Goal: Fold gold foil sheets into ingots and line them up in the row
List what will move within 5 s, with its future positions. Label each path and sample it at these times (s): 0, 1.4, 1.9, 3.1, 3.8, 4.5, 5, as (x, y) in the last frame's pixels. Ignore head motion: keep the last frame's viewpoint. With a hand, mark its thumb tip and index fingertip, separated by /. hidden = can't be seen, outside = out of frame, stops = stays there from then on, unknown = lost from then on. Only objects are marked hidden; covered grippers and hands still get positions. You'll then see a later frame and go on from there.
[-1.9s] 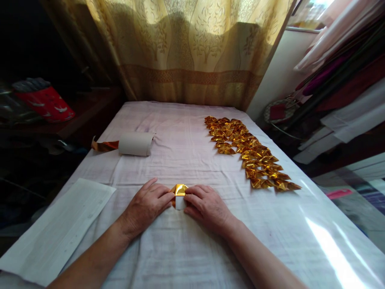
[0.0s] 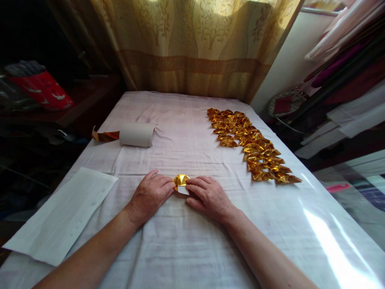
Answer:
gold foil ingot: (182, 184) (177, 182) (185, 179) (183, 179) (186, 160) stops
left hand: (174, 189)/(176, 187) (171, 182)/(178, 177) (181, 187)/(186, 177) (175, 182)/(174, 182) (179, 158)/(181, 156) (176, 156)/(177, 158) (174, 157)/(175, 160)
right hand: (187, 198)/(184, 189) (176, 193)/(176, 175) (187, 193)/(187, 176) (190, 185)/(187, 178) (194, 157)/(189, 158) stops

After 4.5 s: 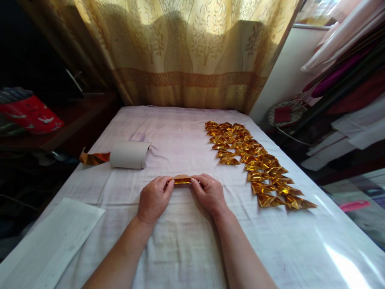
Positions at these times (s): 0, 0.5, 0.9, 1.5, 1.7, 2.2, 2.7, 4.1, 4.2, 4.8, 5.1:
gold foil ingot: (182, 181) (180, 183) (181, 183) (199, 175) (225, 169) (233, 169) stops
gold foil sheet with grey back: (129, 155) (129, 155) (129, 155) (129, 155) (129, 155) (129, 155) (129, 155) (130, 153) (135, 153) (179, 186) (176, 188)
left hand: (171, 180)/(173, 181) (169, 181)/(171, 183) (171, 182)/(173, 184) (178, 185)/(177, 186) (174, 183)/(174, 188) (173, 183)/(174, 186) (173, 182)/(174, 186) (137, 163)/(124, 153) (138, 164)/(131, 155) (177, 196)/(178, 180) (175, 201)/(175, 185)
right hand: (193, 179)/(188, 180) (191, 180)/(186, 184) (191, 180)/(187, 184) (210, 172)/(208, 172) (237, 169)/(234, 167) (246, 172)/(244, 170) (234, 173)/(231, 173) (209, 174)/(206, 175) (209, 174)/(206, 175) (214, 170)/(209, 167) (213, 170)/(209, 167)

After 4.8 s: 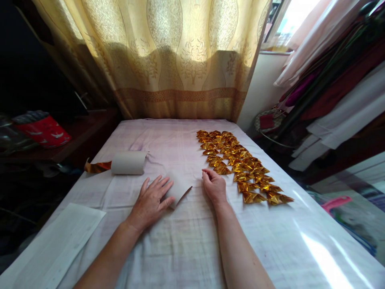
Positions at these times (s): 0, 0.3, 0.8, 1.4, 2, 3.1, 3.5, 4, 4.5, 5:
gold foil sheet with grey back: (173, 189) (171, 191) (170, 199) (172, 196) (170, 196) (170, 196) stops
left hand: (171, 197)/(172, 183) (170, 202)/(170, 188) (166, 222)/(168, 202) (170, 206)/(164, 205) (162, 191)/(163, 187) (163, 192)/(168, 186) (163, 191)/(163, 193) (165, 191)/(165, 194) (161, 190)/(161, 194) (162, 191)/(161, 194)
right hand: (204, 172)/(200, 171) (203, 173)/(200, 171) (191, 181)/(188, 182) (181, 195)/(182, 201) (182, 188)/(180, 178) (182, 188)/(178, 186) (184, 189)/(179, 188) stops

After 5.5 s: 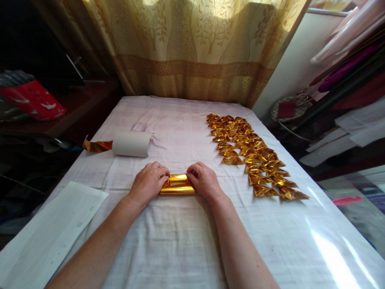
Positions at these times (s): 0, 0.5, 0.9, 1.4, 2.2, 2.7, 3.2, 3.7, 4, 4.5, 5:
left hand: (166, 176)/(168, 177) (172, 187)/(168, 182) (172, 188)/(168, 183) (172, 193)/(169, 183) (181, 192)/(170, 182) (167, 194)/(169, 180) (161, 194)/(170, 179) (160, 193)/(168, 180) (158, 195)/(166, 181) (178, 220)/(180, 197) (164, 215)/(169, 198)
right hand: (190, 174)/(187, 175) (189, 175)/(185, 177) (180, 179)/(175, 181) (177, 190)/(178, 189) (191, 195)/(187, 189) (190, 195)/(187, 189) (189, 191)/(187, 182) (170, 220)/(171, 194) (180, 217)/(181, 192) (180, 218)/(181, 192) (185, 207)/(184, 190)

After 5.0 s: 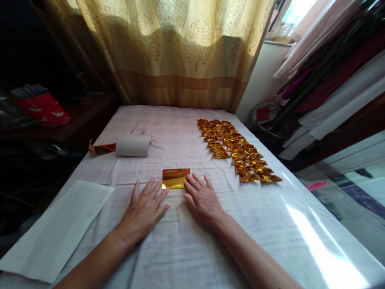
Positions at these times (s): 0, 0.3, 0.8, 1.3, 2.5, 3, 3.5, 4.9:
gold foil sheet with grey back: (176, 178) (173, 179) (171, 184) (176, 188) (176, 187) stops
left hand: (166, 203)/(170, 189) (166, 201)/(170, 190) (166, 198)/(167, 182) (164, 196)/(169, 186) (166, 196)/(169, 194) (165, 190)/(165, 191) (164, 190)/(165, 190) (180, 211)/(182, 194)
right hand: (184, 194)/(183, 182) (172, 185)/(169, 176) (171, 192)/(168, 182) (184, 195)/(181, 181) (188, 195)/(185, 194) (190, 190)/(189, 192) stops

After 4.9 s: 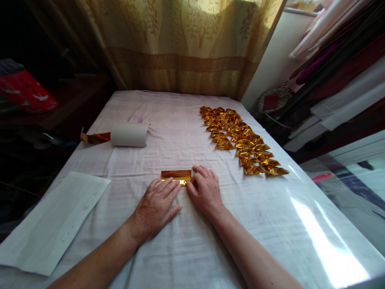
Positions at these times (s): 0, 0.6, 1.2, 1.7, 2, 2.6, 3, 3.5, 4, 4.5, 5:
left hand: (180, 204)/(182, 187) (180, 204)/(182, 187) (181, 205)/(182, 187) (183, 207)/(183, 187) (169, 208)/(172, 188) (166, 186)/(165, 186) (167, 186)/(165, 186) (168, 186)/(167, 187) (164, 184)/(161, 169) (165, 184)/(163, 171) (166, 184)/(164, 176)
right hand: (190, 181)/(190, 184) (190, 181)/(187, 179) (187, 181)/(188, 179) (191, 181)/(190, 180) (191, 182)/(190, 180) (189, 183)/(189, 175) (173, 199)/(169, 183) (186, 198)/(188, 182) (190, 186)/(190, 175) (196, 183)/(191, 181) (195, 181)/(195, 183)

